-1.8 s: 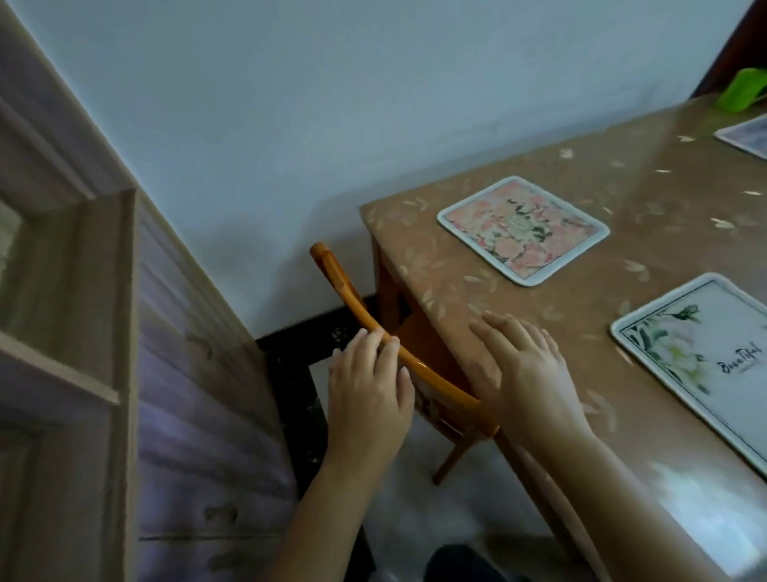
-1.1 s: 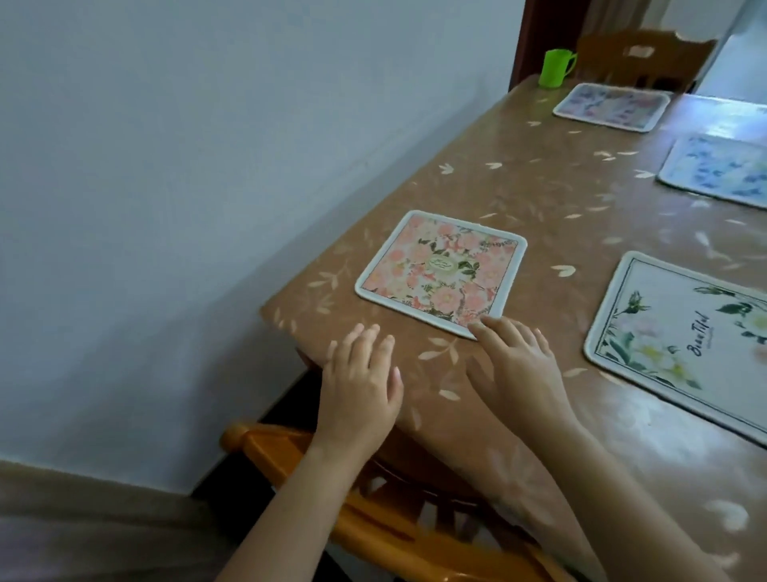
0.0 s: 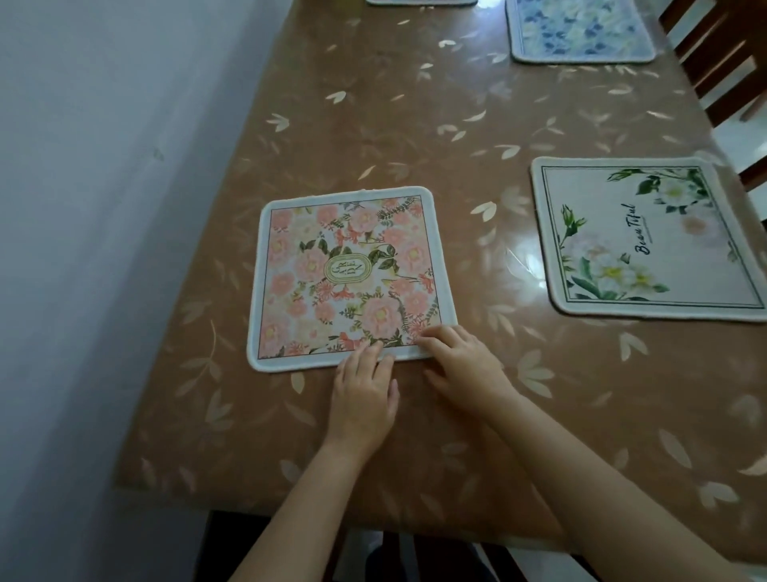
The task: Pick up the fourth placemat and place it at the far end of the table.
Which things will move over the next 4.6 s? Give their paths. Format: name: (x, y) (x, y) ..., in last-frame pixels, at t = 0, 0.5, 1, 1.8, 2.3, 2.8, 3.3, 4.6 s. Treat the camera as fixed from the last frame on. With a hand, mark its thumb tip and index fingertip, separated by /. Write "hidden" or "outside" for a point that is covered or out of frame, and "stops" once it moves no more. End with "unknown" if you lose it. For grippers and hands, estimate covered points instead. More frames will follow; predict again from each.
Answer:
pink rose placemat: (349, 271) (349, 271) (348, 270) (349, 273) (326, 322) (309, 351) (312, 361) (418, 355)
left hand: (390, 387)/(386, 358) (405, 364)/(403, 346) (390, 369)/(393, 367) (400, 355)/(400, 348) (323, 432)/(322, 423) (270, 475)/(267, 474) (306, 478)/(305, 474) (339, 469)/(342, 470)
right hand: (425, 367)/(417, 336) (419, 355)/(421, 341) (435, 369)/(429, 352) (422, 357)/(423, 346) (364, 423)/(363, 419) (352, 439)/(352, 433) (355, 455)/(358, 450) (494, 478)/(498, 472)

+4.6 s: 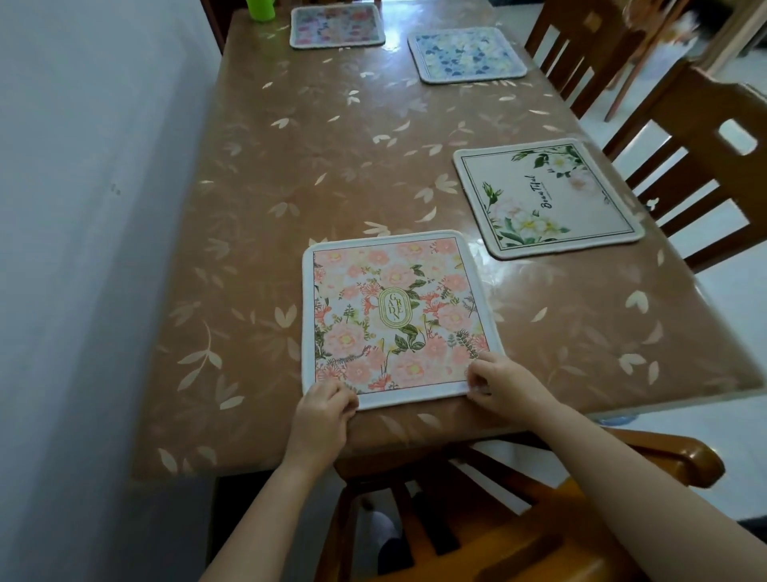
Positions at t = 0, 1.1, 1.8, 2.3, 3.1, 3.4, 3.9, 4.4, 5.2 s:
pink rose placemat: (394, 310) (379, 317) stops
left hand: (346, 411)/(350, 409) (336, 431)/(334, 428) (334, 422)/(328, 422) (334, 422)/(330, 421) (373, 393)/(344, 346) (367, 338)/(350, 299) (360, 275)/(349, 245) (357, 294)/(339, 264) (374, 395)/(356, 361)
right hand: (473, 387)/(476, 382) (466, 395)/(466, 394) (460, 395)/(461, 394) (460, 397)/(460, 395) (400, 388)/(403, 338) (380, 334)/(382, 289) (372, 274)/(377, 240) (394, 299)/(408, 262) (412, 396)/(421, 339)

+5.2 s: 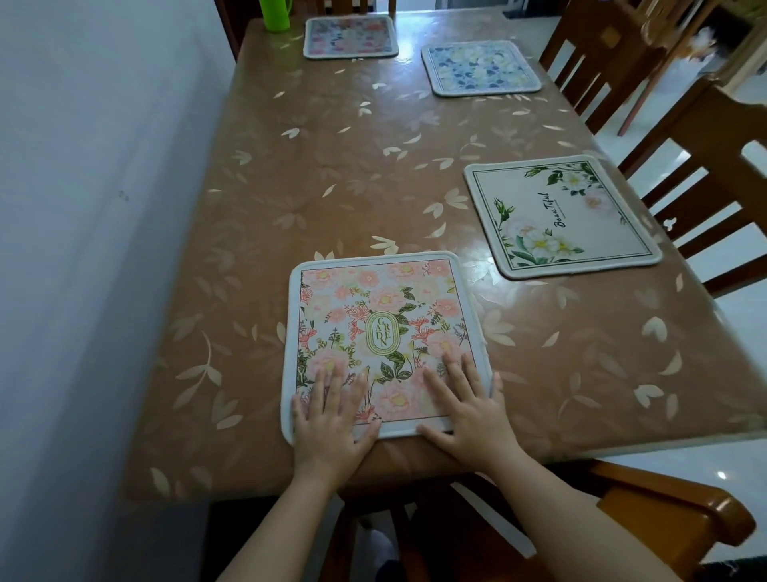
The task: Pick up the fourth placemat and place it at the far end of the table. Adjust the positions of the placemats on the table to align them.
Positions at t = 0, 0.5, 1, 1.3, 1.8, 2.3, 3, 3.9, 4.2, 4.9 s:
left hand: (376, 419)/(359, 382) (387, 433)/(359, 391) (398, 422)/(388, 379) (468, 383)/(448, 338) outside outside outside outside outside outside/(765, 38)
right hand: (416, 423)/(427, 362) (422, 431)/(429, 374) (430, 396)/(430, 357) (498, 378)/(496, 334) outside outside outside outside outside outside

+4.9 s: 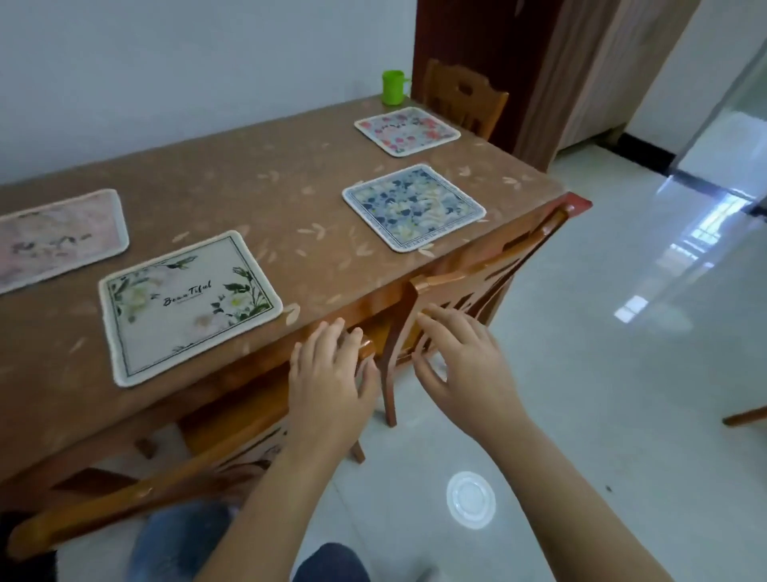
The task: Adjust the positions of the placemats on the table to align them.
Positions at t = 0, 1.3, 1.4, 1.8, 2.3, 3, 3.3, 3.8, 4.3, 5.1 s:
white 'Beautiful' floral placemat: (188, 298) (188, 298) (188, 298) (188, 298) (187, 296) (206, 291) stops
left hand: (366, 361)/(355, 332) (220, 326)/(205, 312) (223, 332)/(210, 318) (231, 351)/(219, 334) (219, 332)/(218, 332) (217, 347)/(216, 342) (223, 346)/(221, 340) (224, 346)/(220, 343) (225, 345)/(222, 339) (236, 333)/(228, 327)
right hand: (413, 353)/(417, 313) (244, 311)/(236, 290) (240, 321)/(233, 299) (248, 333)/(239, 314) (251, 325)/(248, 316) (285, 316)/(278, 310) (289, 319)/(282, 311) (287, 312)/(287, 311) (293, 315)/(287, 309) (291, 307)/(287, 298)

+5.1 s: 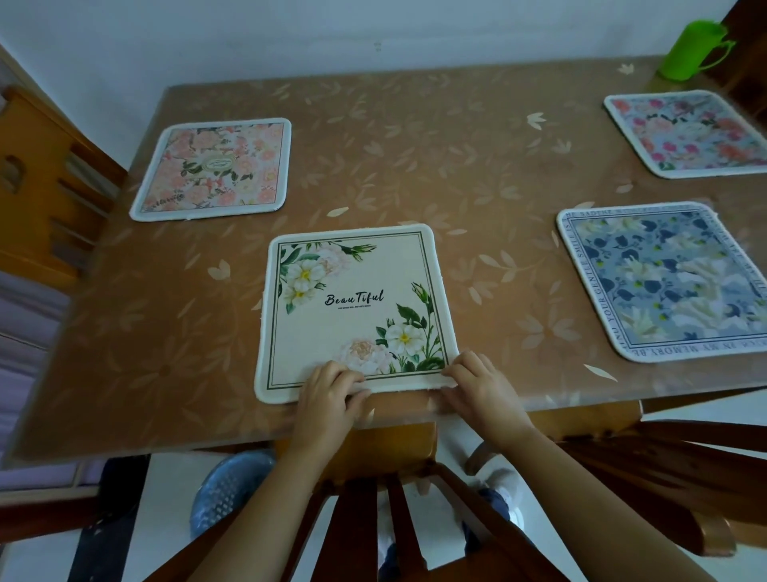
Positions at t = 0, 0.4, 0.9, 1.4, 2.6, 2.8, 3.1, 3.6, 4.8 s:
left hand: (364, 392)/(359, 380) (483, 350)/(476, 336) (661, 328)/(653, 316) (680, 350)/(661, 332) (655, 352)/(648, 350) (648, 352)/(645, 349) (650, 354)/(646, 352) (644, 368)/(652, 363) (645, 361)/(641, 359)
right hand: (445, 392)/(446, 378) (546, 329)/(547, 311) (712, 320)/(717, 302) (740, 357)/(734, 334) (745, 361)/(752, 351) stops

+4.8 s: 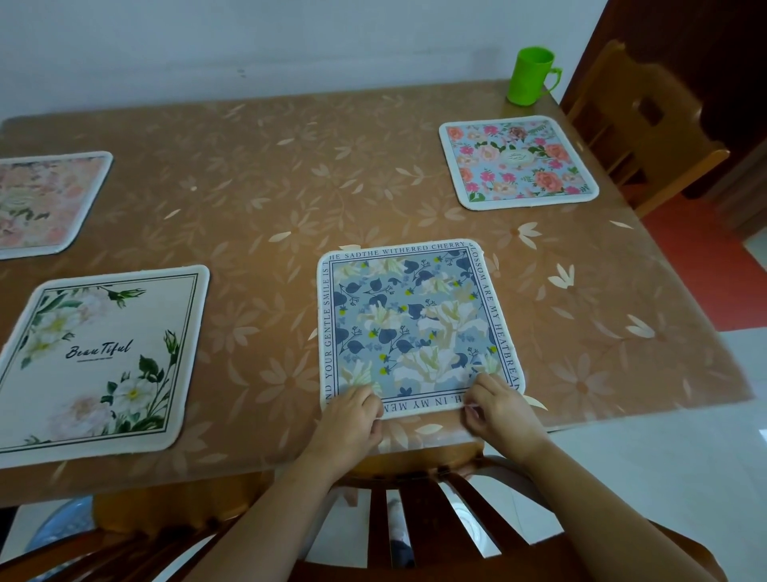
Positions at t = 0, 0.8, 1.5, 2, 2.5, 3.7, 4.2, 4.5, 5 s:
left hand: (376, 415)/(376, 412) (404, 378)/(396, 348) (382, 267)/(376, 239) (376, 331)/(368, 295) (366, 405)/(366, 372) (64, 420)/(84, 385) (93, 333)/(105, 302) (99, 307)/(103, 280) (45, 410)/(58, 375)
right hand: (474, 415)/(474, 409) (401, 373)/(400, 327) (399, 258)/(412, 230) (436, 322)/(459, 291) (386, 385)/(415, 346) (72, 403)/(100, 356) (98, 322)/(114, 286) (125, 300)/(138, 268) (126, 364)/(141, 326)

